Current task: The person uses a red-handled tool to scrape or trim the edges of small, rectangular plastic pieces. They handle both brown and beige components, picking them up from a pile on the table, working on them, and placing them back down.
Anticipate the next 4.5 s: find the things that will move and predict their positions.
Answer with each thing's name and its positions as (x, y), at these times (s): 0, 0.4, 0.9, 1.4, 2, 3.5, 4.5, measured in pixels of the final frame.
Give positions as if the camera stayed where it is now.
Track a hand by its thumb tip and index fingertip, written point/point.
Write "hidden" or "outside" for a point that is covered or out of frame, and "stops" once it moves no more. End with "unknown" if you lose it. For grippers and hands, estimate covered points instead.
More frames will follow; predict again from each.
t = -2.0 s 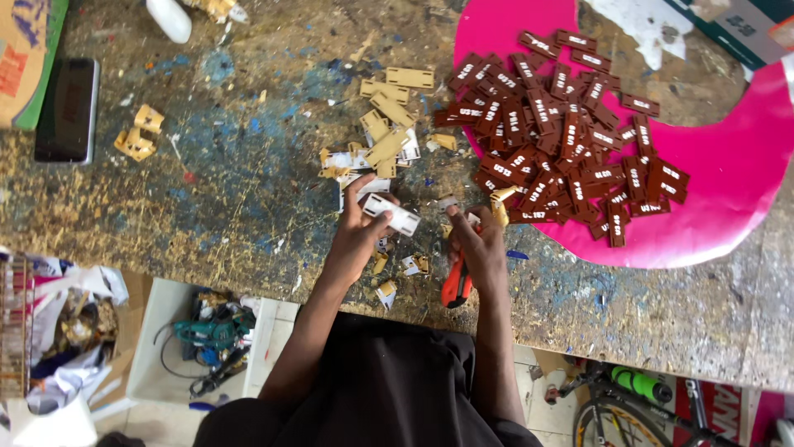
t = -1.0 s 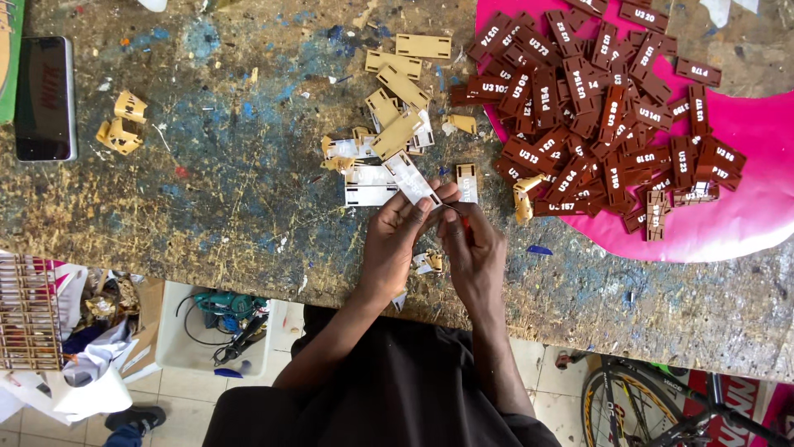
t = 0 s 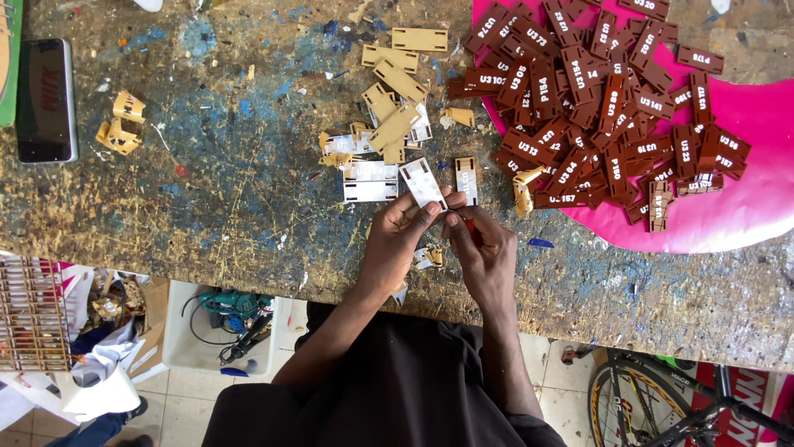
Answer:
red utility knife: (469, 228) (473, 225) (468, 236) (483, 231) (482, 258) (450, 271) (449, 268)
brown plastic tag marked U3 50: (423, 186) (428, 193) (416, 200) (444, 214) (440, 232) (418, 189) (440, 208)
white and tan protective film: hidden hidden (414, 200) (447, 214) (449, 236) hidden (408, 193)
left hand: (441, 207)/(448, 185) (448, 210)/(455, 188) (425, 202)/(430, 182) (431, 210)/(461, 196) (422, 239)/(460, 214) (382, 194)/(414, 162) (408, 217)/(434, 190)
right hand: (452, 216)/(443, 230) (456, 210)/(449, 219) (448, 222)/(447, 223) (468, 220)/(468, 221) (463, 235)/(467, 245) (465, 236)/(449, 232) (454, 219)/(441, 229)

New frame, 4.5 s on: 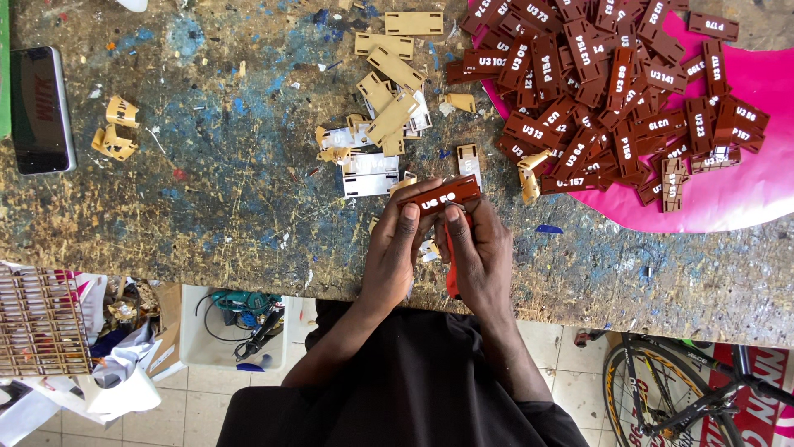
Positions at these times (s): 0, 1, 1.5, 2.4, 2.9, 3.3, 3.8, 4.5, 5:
red utility knife: (453, 258) (455, 257) (466, 250) (476, 248) (452, 252) (455, 257) (455, 258) (457, 256) (449, 260)
left hand: (408, 208)/(433, 178) (415, 209)/(441, 180) (420, 214)/(448, 176) (433, 219)/(453, 177) (404, 206)/(430, 176) (415, 211)/(441, 182) (422, 211)/(445, 183) (414, 210)/(439, 177) (421, 209)/(445, 177)
right hand: (455, 208)/(443, 219) (460, 210)/(447, 216) (458, 211)/(461, 206) (445, 230)/(449, 229) (471, 210)/(459, 211) (464, 207)/(457, 216) (465, 206)/(457, 215) (467, 210)/(456, 213) (453, 212)/(441, 229)

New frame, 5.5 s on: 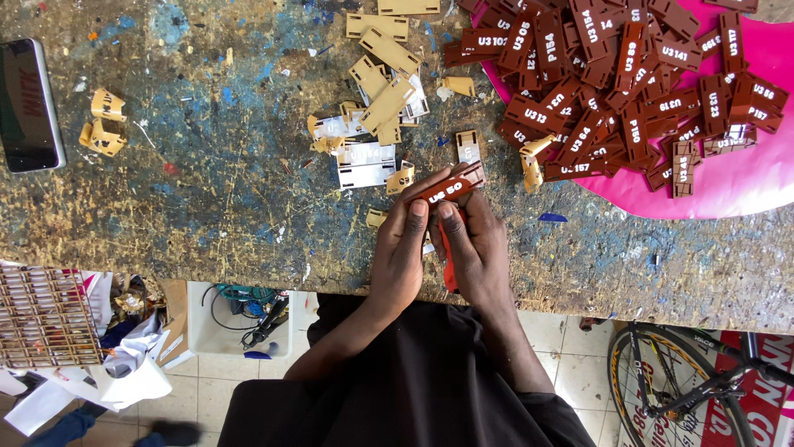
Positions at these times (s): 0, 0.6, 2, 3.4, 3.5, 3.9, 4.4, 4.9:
red utility knife: (448, 255) (446, 258) (444, 259) (484, 229) (489, 234) (471, 235) (468, 231) (460, 227)
brown plastic tag marked U3 50: (447, 190) (449, 193) (452, 193) (442, 197) (438, 196) (433, 189) (430, 179) (427, 190)
left hand: (421, 201)/(444, 167) (417, 202)/(442, 168) (422, 208)/(446, 175) (421, 212)/(444, 170) (419, 210)/(440, 170) (410, 203)/(432, 162) (407, 200)/(423, 150) (407, 199)/(425, 158)
right hand: (453, 205)/(441, 223) (453, 205)/(440, 223) (452, 208)/(437, 219) (471, 206)/(470, 200) (470, 209)/(470, 203) (444, 222)/(446, 219) (449, 214)/(443, 200) (432, 213)/(434, 176)

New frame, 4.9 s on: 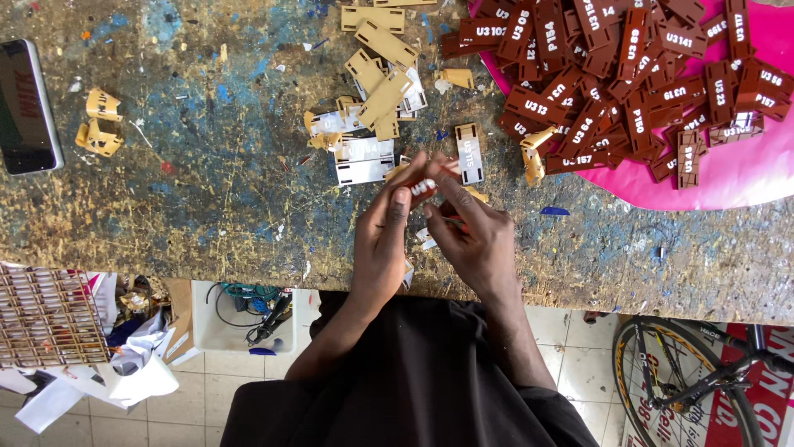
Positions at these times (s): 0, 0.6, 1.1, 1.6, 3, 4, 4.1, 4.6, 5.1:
red utility knife: (459, 223) (471, 225) (464, 226) (490, 228) (482, 229) (479, 234) (488, 225) (506, 221) (495, 228)
brown plastic tag marked U3 50: (424, 186) (433, 196) (432, 199) (421, 188) (437, 224) (427, 220) (429, 223) (432, 214) (424, 209)
left hand: (404, 196)/(422, 154) (418, 200)/(433, 161) (415, 200)/(432, 163) (392, 190)/(420, 162) (429, 201)/(437, 172) (409, 200)/(422, 166) (409, 201)/(422, 167) (420, 204)/(443, 178) (415, 199)/(429, 181)
right hand: (430, 210)/(432, 172) (436, 202)/(438, 179) (435, 204)/(433, 197) (452, 207)/(457, 194) (455, 204)/(447, 190) (439, 220)/(439, 200) (461, 204)/(456, 191) (478, 191)/(472, 184) (456, 206)/(457, 201)

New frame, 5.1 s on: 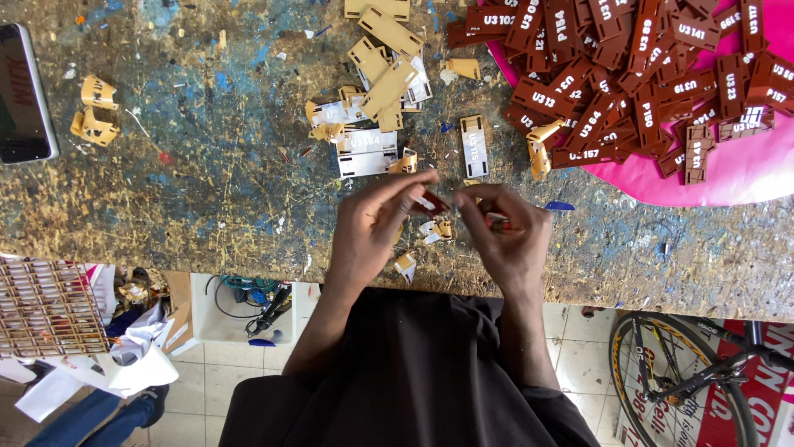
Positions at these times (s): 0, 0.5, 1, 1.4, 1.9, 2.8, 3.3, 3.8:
red utility knife: (499, 223) (456, 261) (457, 245) (467, 217) (463, 216) (472, 219) stops
brown plastic tag marked U3 50: (427, 204) (409, 209) (382, 179) (376, 163) (392, 176) (402, 177) (400, 180) (406, 185)
tan backing paper: hidden (409, 209) (382, 179) (376, 163) (392, 176) (402, 177) (400, 180) (406, 185)
left hand: (418, 194)/(433, 175) (413, 208)/(395, 204) (393, 180)/(384, 154) (387, 176)/(395, 151) (418, 192)/(425, 169) (430, 198)/(437, 180) (432, 198)/(434, 181) (438, 204)/(439, 186)
right hand: (459, 201)/(460, 196) (430, 215)/(427, 217) (469, 208)/(457, 194) (452, 201)/(436, 197) (442, 195)/(433, 192) (446, 195)/(437, 201) (444, 195)/(437, 207) (447, 199)/(440, 210)

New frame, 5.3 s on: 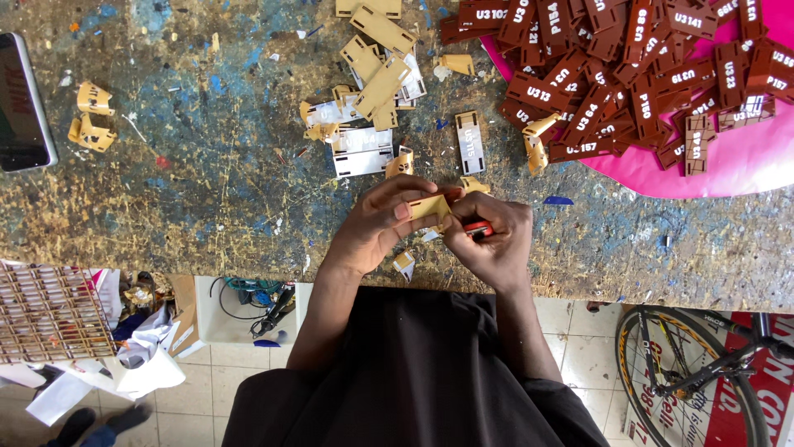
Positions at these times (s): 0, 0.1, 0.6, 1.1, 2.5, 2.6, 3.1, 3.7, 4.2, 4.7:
red utility knife: (478, 228) (477, 234) (493, 255) (485, 234) (498, 229) (478, 234) (476, 241) (457, 201) stops
brown plastic tag marked U3 50: (428, 205) (430, 196) (353, 152) (390, 162) (680, 127) stops
plastic tag with white and tan film: (470, 142) (470, 142) (470, 142) (470, 142) (462, 166) (451, 153) (430, 181) (379, 152) (386, 155) (389, 157)
tan backing paper: (431, 209) (436, 211) (449, 253) (431, 203) (527, 182) (518, 184) (504, 195) (498, 191) stops
left hand: (415, 211)/(436, 184) (419, 208)/(436, 182) (375, 192)/(326, 129) (412, 190)/(397, 141) (448, 163)/(437, 119) (447, 164)/(445, 134) (426, 194)/(428, 181) (400, 173)/(409, 156) (413, 173)/(420, 169) (420, 170)/(422, 175)
right hand: (439, 215)/(456, 231) (445, 225)/(454, 240) (456, 260)/(470, 264) (447, 203)/(458, 202) (487, 171)/(484, 171) (481, 172)/(472, 171) (458, 189)/(462, 191) (435, 185)/(425, 186) (436, 185)/(425, 188) (435, 187)/(423, 205)

